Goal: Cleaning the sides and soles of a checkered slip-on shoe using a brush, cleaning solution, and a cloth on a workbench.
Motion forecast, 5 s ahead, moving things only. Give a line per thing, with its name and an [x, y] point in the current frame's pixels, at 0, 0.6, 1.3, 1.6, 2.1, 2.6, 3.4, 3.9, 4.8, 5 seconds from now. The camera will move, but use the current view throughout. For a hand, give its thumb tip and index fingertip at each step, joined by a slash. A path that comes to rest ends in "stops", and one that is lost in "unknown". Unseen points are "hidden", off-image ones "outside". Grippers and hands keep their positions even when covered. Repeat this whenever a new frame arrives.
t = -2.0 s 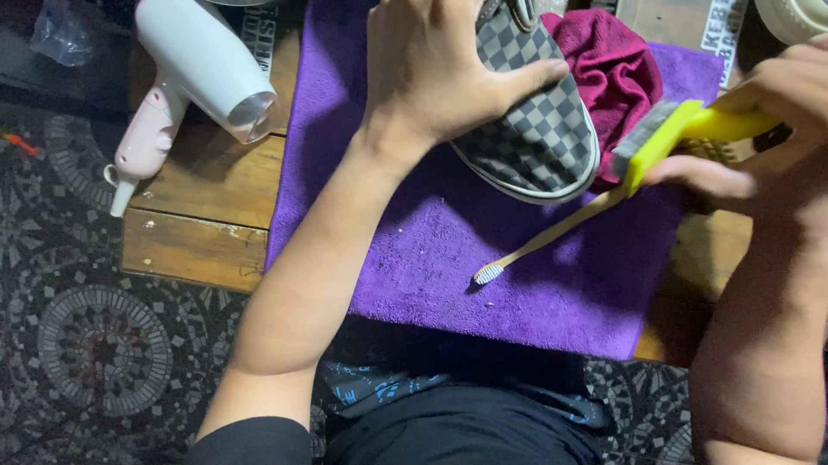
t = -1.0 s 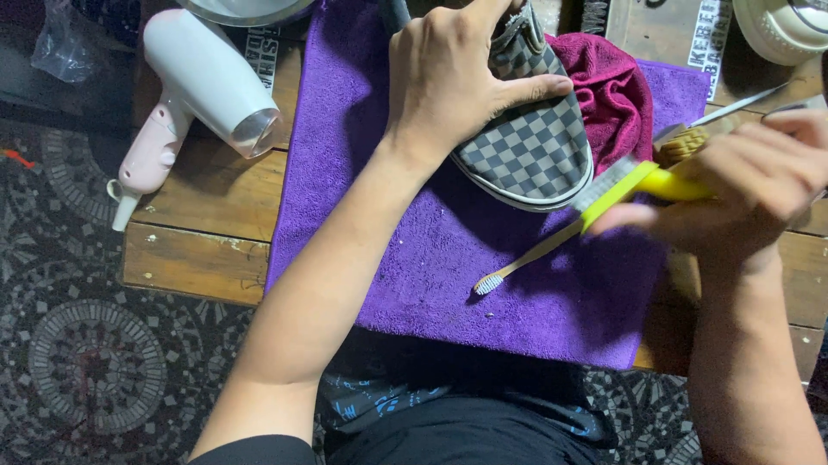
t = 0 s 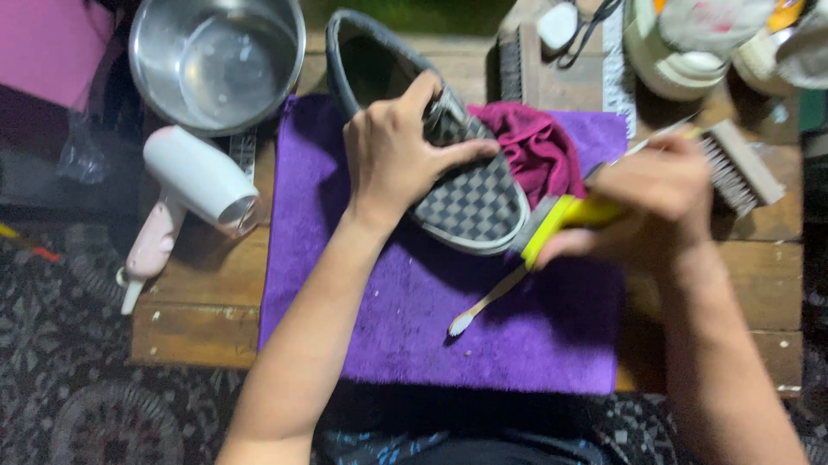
checkered slip-on shoe: [437, 136] [433, 137] [431, 137] [431, 140] [429, 141] [400, 150] [399, 173] [381, 170] [388, 169] [390, 173]
yellow and black handled scrub brush: [598, 211] [599, 208] [571, 238] [562, 253] [580, 238] [627, 208] [506, 266] [656, 92] [619, 79] [619, 79]
magenta cloth: [536, 152] [536, 152] [536, 152] [536, 152] [536, 152] [536, 152] [536, 152] [536, 152] [473, 167] [462, 172]
left hand: [504, 147]/[432, 110] [501, 153]/[431, 110] [502, 158]/[433, 115] [501, 151]/[432, 110] [506, 154]/[439, 104] [439, 137]/[402, 143] [421, 144]/[384, 154] [389, 154]/[345, 166] [395, 139]/[360, 150] [399, 134]/[367, 151]
right hand: [529, 269]/[618, 216] [530, 269]/[596, 205] [511, 301]/[583, 243] [485, 293]/[588, 266] [508, 281]/[615, 247] [577, 268]/[643, 209] [455, 342]/[523, 278] [626, 83]/[641, 75] [424, 159]/[428, 169] [426, 186]/[431, 185]

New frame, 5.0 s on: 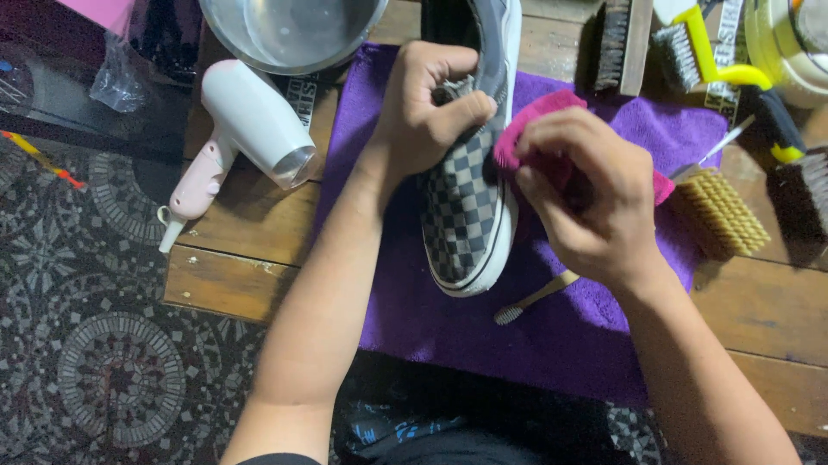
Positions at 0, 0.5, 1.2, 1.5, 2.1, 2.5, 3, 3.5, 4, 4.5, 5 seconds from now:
checkered slip-on shoe: [472, 142] [470, 143] [468, 133] [500, 107] [483, 91] [443, 118] [467, 147] [496, 164] [480, 183] stops
magenta cloth: [569, 152] [540, 217] [529, 250] [549, 248] [550, 209] [548, 201] [691, 164] [572, 170] [587, 191] [578, 204] [578, 204]
left hand: [493, 100]/[451, 114] [481, 93]/[444, 117] [478, 86]/[442, 113] [477, 56]/[477, 58] [437, 23]/[464, 17] [414, 36]/[462, 35] [470, 95]/[506, 66] [509, 129]/[522, 99] [523, 183]/[479, 169] [510, 79]/[494, 4] [475, 101]/[514, 33]
right hand: [522, 163]/[525, 162] [472, 282]/[470, 275] [411, 312]/[415, 309] [486, 273]/[502, 278] [522, 242]/[490, 255] [536, 220]/[529, 225] outside [528, 215]/[548, 194] [663, 93]/[678, 105] [796, 101]/[783, 95] [664, 244]/[621, 220]

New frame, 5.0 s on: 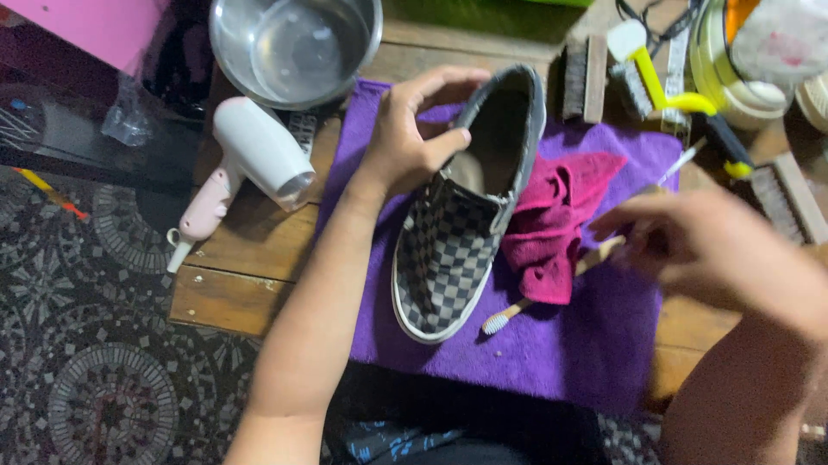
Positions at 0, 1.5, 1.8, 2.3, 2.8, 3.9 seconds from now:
checkered slip-on shoe: [468, 207] [461, 213] [452, 208] [438, 193] [455, 202] [444, 188]
magenta cloth: [556, 222] [556, 222] [540, 225] [639, 229] [608, 250] [608, 250]
bamboo toothbrush: [554, 284] [618, 185] [579, 148] [788, 158] [640, 99] [520, 264]
left hand: [460, 135]/[490, 80] [509, 251]/[481, 211] [476, 214]/[461, 202] [443, 184]/[443, 178] [474, 163]/[443, 170] [448, 146]/[430, 152]
right hand: [634, 260]/[596, 239] [619, 237]/[626, 227] [532, 217]/[543, 180] [683, 200]/[763, 197] [649, 138]/[634, 113] [544, 253]/[541, 264]

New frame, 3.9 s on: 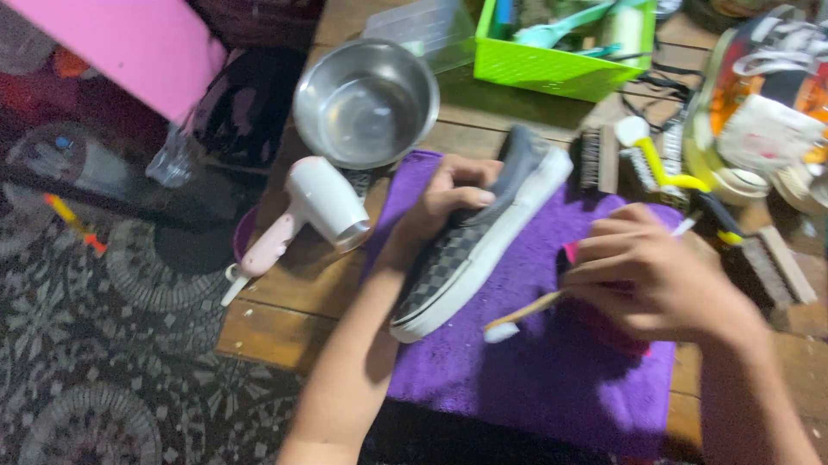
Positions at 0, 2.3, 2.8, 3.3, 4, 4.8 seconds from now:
checkered slip-on shoe: [484, 235] [493, 252] [493, 254] [476, 237] [480, 223] [496, 241]
bamboo toothbrush: [550, 301] [536, 274] [536, 274] [536, 274] [561, 233] [395, 117]
left hand: [491, 202]/[471, 205] [515, 220]/[500, 223] [514, 220]/[499, 223] [484, 199]/[467, 206] [493, 194]/[474, 201] [528, 229]/[515, 227]

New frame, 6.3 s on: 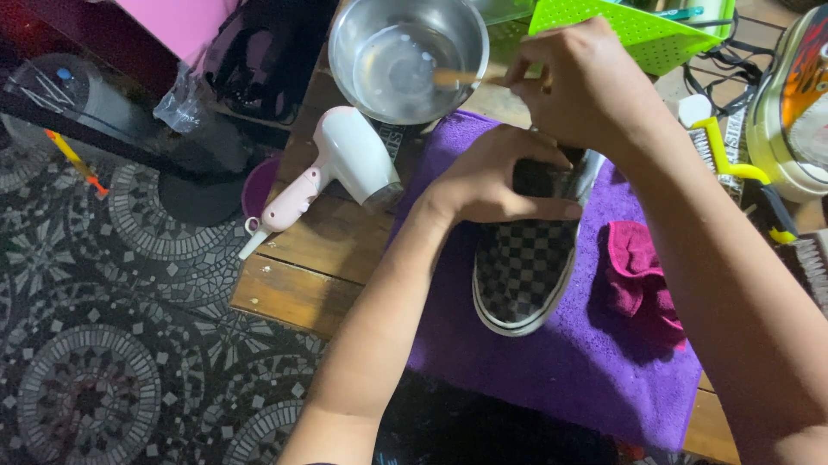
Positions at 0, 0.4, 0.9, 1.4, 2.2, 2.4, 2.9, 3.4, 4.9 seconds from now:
checkered slip-on shoe: [538, 213] [545, 204] [555, 195] [616, 250] [565, 263] [563, 256] [563, 264] [566, 259] [573, 260]
bamboo toothbrush: [498, 81] [612, 41] [700, 180] [749, 257] [708, 259] [700, 249] [686, 246] [687, 243] [667, 223]
left hand: [580, 214]/[563, 187] [569, 190]/[532, 185] [566, 169]/[544, 170] [641, 231]/[598, 228] [593, 245]/[611, 196] [588, 244]/[608, 190] [590, 248]/[608, 197] [595, 253]/[610, 197] [600, 254]/[616, 194]
right hand: [523, 86]/[511, 82] [615, 60]/[634, 66] [724, 182]/[724, 198] [789, 226]/[762, 235] [723, 234]/[714, 253] [716, 229]/[709, 247] [704, 228]/[705, 243] [697, 234]/[710, 243] [666, 227]/[687, 229]

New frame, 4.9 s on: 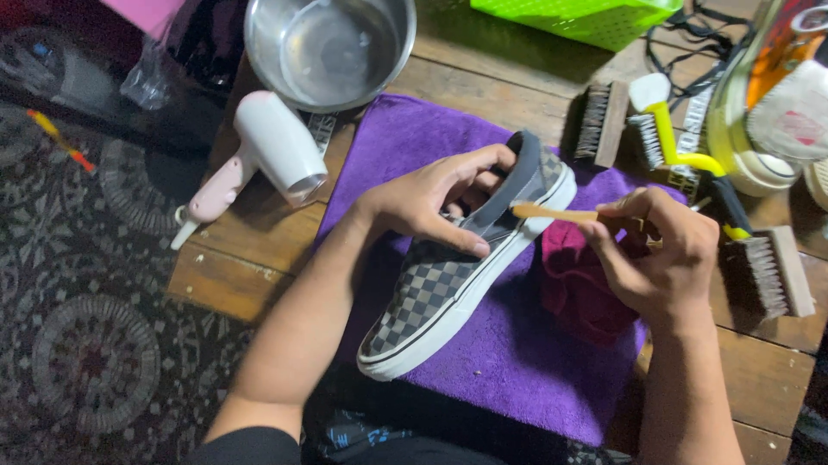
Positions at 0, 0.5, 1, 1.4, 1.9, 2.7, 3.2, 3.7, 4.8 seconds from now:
bamboo toothbrush: [585, 216] [585, 211] [562, 230] [583, 213] [568, 228] [577, 223] [563, 232] [534, 236] [556, 219]
left hand: [491, 253]/[519, 188] [496, 251]/[523, 185] [491, 251]/[520, 181] [491, 253]/[521, 177] [490, 255]/[521, 174] [490, 260]/[523, 177] [486, 281]/[523, 185] stops
right hand: [583, 220]/[606, 222] [584, 217]/[608, 223] [567, 228]/[594, 234] [580, 217]/[608, 223] [577, 225]/[597, 229] [575, 228]/[592, 232] [560, 237]/[578, 240] [538, 235]/[552, 240] [548, 224]/[570, 235]

